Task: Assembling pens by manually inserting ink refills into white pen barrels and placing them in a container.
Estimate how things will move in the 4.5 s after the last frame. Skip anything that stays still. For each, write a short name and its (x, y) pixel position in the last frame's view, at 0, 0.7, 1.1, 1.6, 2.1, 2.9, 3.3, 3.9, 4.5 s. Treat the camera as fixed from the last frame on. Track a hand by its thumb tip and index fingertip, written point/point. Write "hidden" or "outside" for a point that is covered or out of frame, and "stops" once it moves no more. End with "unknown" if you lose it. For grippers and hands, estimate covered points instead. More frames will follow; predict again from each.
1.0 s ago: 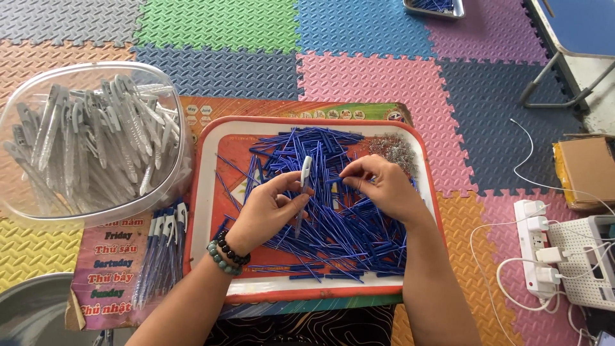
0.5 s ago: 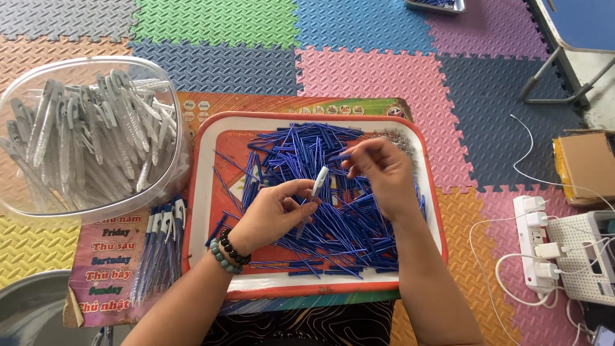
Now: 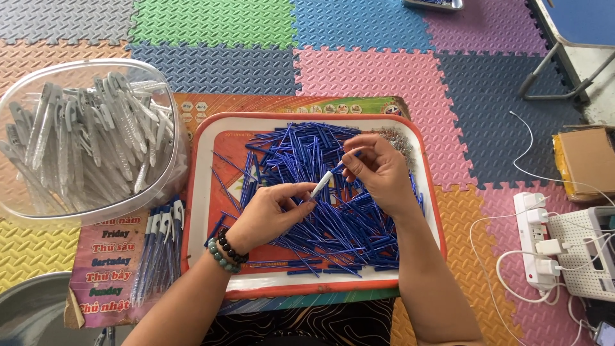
white pen barrel: (314, 193) (315, 191) (316, 189) (313, 184) (314, 184) (315, 186) (305, 182) (217, 175) hidden
blue ink refill: (344, 162) (339, 165) (339, 168) (332, 169) hidden hidden hidden hidden hidden
left hand: (309, 208)/(316, 184) (310, 205)/(318, 185) (309, 206)/(317, 184) (305, 197)/(312, 180) (304, 198)/(310, 180) (305, 201)/(313, 185) (300, 195)/(304, 177) (212, 199)/(205, 178) (168, 247)/(153, 231)
right hand: (344, 156)/(347, 146) (348, 152)/(345, 148) (348, 154)/(345, 152) (339, 163)/(336, 162) (338, 164)/(334, 168) (337, 166)/(332, 167) (379, 145)/(380, 144) (365, 159)/(367, 153) (364, 157)/(369, 157)

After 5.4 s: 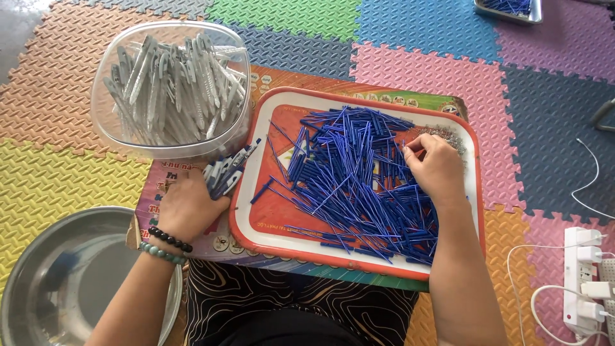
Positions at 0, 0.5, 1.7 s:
bunch of assembled pens: (217, 181) (214, 183) (101, 280)
left hand: (224, 201)/(199, 186) (218, 202)/(195, 192) (121, 288)/(113, 295)

